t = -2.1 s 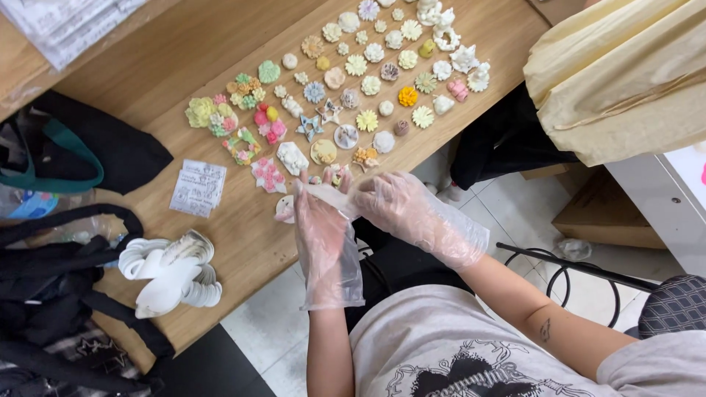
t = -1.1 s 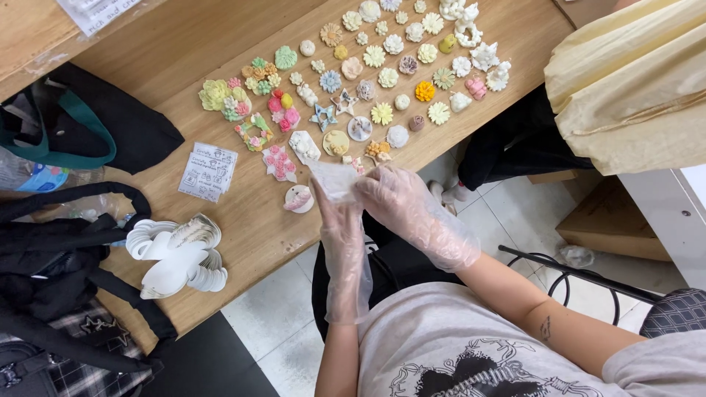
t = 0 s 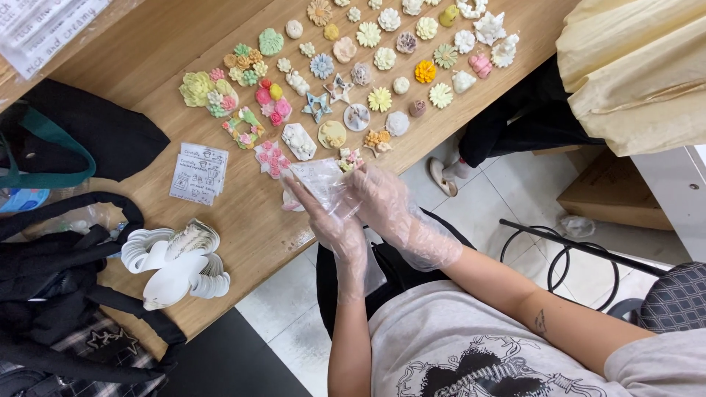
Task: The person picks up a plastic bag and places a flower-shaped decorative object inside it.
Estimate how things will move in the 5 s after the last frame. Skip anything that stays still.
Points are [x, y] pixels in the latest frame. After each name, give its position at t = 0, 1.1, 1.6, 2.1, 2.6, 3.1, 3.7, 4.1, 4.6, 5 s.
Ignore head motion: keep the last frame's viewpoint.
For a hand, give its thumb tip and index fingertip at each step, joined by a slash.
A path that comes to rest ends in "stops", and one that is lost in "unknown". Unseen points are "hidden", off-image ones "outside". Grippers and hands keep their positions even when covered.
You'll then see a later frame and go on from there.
small clear plastic bag with printed label: [324, 185] [334, 184] [349, 181] [345, 189] [344, 190] [351, 194] [362, 196] [362, 200] [350, 201] [377, 198]
left hand: [344, 188]/[287, 176] [339, 209]/[296, 172] [342, 207]/[300, 182] [321, 177]/[321, 148] [322, 180]/[328, 153] [323, 182]/[339, 164] [334, 187]/[339, 160] [344, 206]/[340, 159] [310, 185]/[325, 165] [353, 185]/[369, 172]
right hand: [349, 192]/[350, 182] [361, 180]/[364, 176] [375, 185]/[377, 180] [374, 202]/[370, 191] [367, 195]/[370, 188] [364, 191]/[372, 164] [374, 191]/[374, 183] [376, 189]/[371, 186] [369, 207]/[373, 169] [388, 197]/[386, 185]

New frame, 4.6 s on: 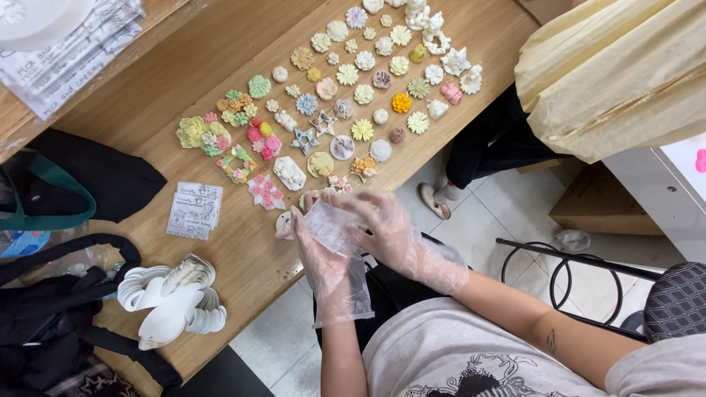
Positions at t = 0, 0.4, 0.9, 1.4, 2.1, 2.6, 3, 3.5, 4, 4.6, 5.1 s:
small clear plastic bag with printed label: [331, 226] [358, 221] [351, 219] [312, 233] [303, 231] [269, 202] [264, 206] [253, 219] [252, 224] [249, 215] [257, 203]
pale yellow daisy-shaped ornament: [362, 130] [362, 130] [362, 130] [362, 130] [356, 137] [360, 190] [305, 248] [301, 249] [301, 257] [292, 242] [291, 231]
left hand: [292, 214]/[306, 194] [334, 211]/[350, 197] [334, 216]/[342, 196] [281, 232]/[302, 210] [268, 229]/[291, 204] [225, 201]/[251, 174] [219, 217]/[240, 167] [209, 233]/[227, 180] [193, 234]/[226, 177] [204, 237]/[208, 177] [207, 234]/[206, 188]
right hand: [350, 231]/[350, 195] [368, 220]/[365, 208] [367, 222]/[361, 201] [378, 138]/[374, 121] [369, 140]/[369, 134] [358, 196]/[354, 187] [315, 244]/[298, 223] [314, 249]/[301, 212] [315, 257]/[308, 227] [329, 244]/[318, 219] [331, 236]/[319, 208]

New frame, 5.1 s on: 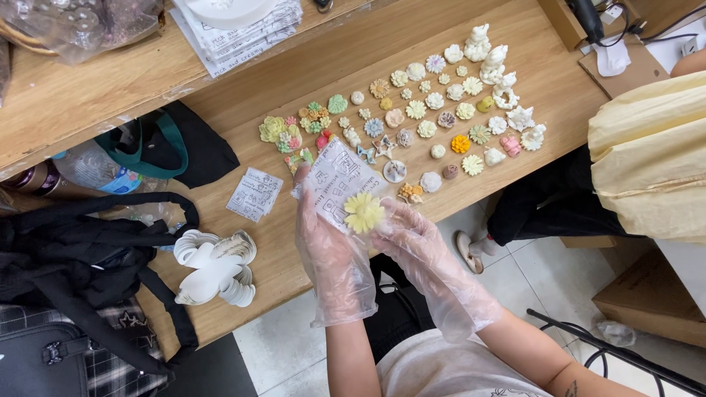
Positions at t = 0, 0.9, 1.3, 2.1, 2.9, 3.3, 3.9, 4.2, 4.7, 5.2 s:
small clear plastic bag with printed label: [340, 184] [358, 174] [369, 181] [376, 188] [385, 202] [398, 205] [385, 211] [396, 242] [408, 258] [415, 251]
pale yellow daisy-shaped ornament: [363, 213] [376, 198] [380, 191] [379, 185] [385, 198] [394, 200] [398, 219] hidden hidden hidden
left hand: [305, 194]/[306, 162] [345, 194]/[341, 172] [352, 198]/[367, 183] [381, 216]/[381, 203] [362, 218]/[382, 210] [364, 220]/[350, 189] [381, 231]/[376, 211] [379, 240]/[389, 232] [361, 250]/[363, 234] [386, 240]/[390, 237]
right hand: [392, 229]/[384, 205] [402, 222]/[398, 198] [402, 202]/[406, 185] [404, 200]/[417, 190] [416, 198]/[420, 189] [427, 197]/[435, 192] [437, 201]/[436, 163] [409, 224]/[403, 213] [436, 230]/[431, 227] [438, 223]/[436, 224]

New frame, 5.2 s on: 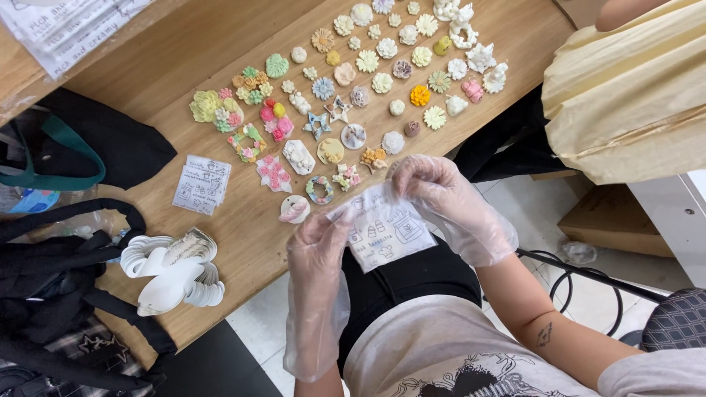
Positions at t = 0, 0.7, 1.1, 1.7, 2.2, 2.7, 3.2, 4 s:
small clear plastic bag with printed label: [382, 227] [362, 220] [343, 241] [358, 237] [359, 229] [352, 236] [363, 216] [350, 231]
pale yellow daisy-shaped ornament: hidden hidden [339, 232] [356, 227] [359, 222] [349, 230] [360, 211] [348, 225]
left hand: [349, 219]/[354, 214] [308, 243]/[309, 228] [317, 242]/[324, 224] [329, 236]/[337, 213] [348, 237]/[354, 226] [336, 252]/[340, 239] [201, 331]/[177, 330] [197, 268]/[150, 262]
right hand: [404, 194]/[402, 195] [385, 214]/[385, 204] [357, 285]/[346, 273] [369, 208]/[372, 213] [373, 204]/[373, 214] [360, 208]/[355, 210] [368, 192]/[360, 197] [356, 204]/[356, 211]

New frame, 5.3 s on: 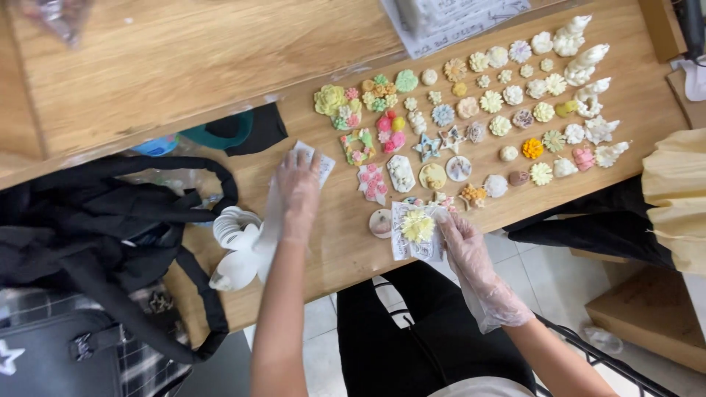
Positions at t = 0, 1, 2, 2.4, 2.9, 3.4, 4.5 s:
small clear plastic bag with printed label: [418, 232] [431, 226] [431, 251] [431, 250] [430, 252] [452, 229] [363, 262]
pale yellow daisy-shaped ornament: [418, 226] [432, 221] [431, 243] [432, 242] [429, 245] [453, 224] [359, 257]
petal-shaped white and green folding paper box: [245, 256] [245, 256] [245, 256] [245, 256] [260, 268] [255, 271] [329, 270]
small stack of printed label bags: [312, 165] [295, 168] stops
left hand: [309, 176]/[316, 150] [298, 204]/[289, 191] [256, 248]/[229, 221] [262, 254]/[242, 226] [266, 262]/[242, 240] [227, 270]/[226, 271] [305, 287]/[312, 295]
right hand: [442, 218]/[434, 227] [458, 216]/[446, 213] [454, 230]/[446, 232] [455, 230]/[446, 232] [455, 232]/[446, 235] [480, 216]/[469, 215] [379, 241]/[371, 239]

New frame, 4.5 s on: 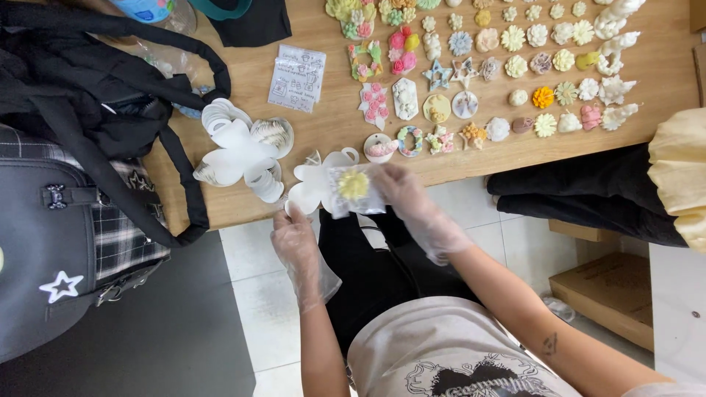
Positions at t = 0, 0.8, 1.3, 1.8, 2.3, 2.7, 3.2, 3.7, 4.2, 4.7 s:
small clear plastic bag with printed label: [356, 190] [326, 181] [318, 178] [320, 179] hidden hidden hidden hidden hidden hidden
pale yellow daisy-shaped ornament: [353, 184] [325, 176] [317, 174] [319, 176] [319, 172] hidden hidden hidden hidden hidden
left hand: [294, 204]/[299, 214] [292, 201]/[296, 206] [308, 199]/[292, 201] [312, 192]/[291, 188] [327, 191]/[297, 164] [333, 190]/[310, 166] [334, 189]/[314, 163] [326, 189]/[315, 176] [319, 190]/[320, 181] [320, 189]/[320, 185]
right hand: [376, 172]/[367, 171] [346, 176]/[344, 174] [346, 179]/[357, 167] [340, 179]/[342, 167] [341, 182]/[333, 160] [343, 186]/[328, 167] [339, 191]/[332, 173] [331, 184]/[328, 177] [342, 189]/[347, 161] [330, 193]/[328, 157]

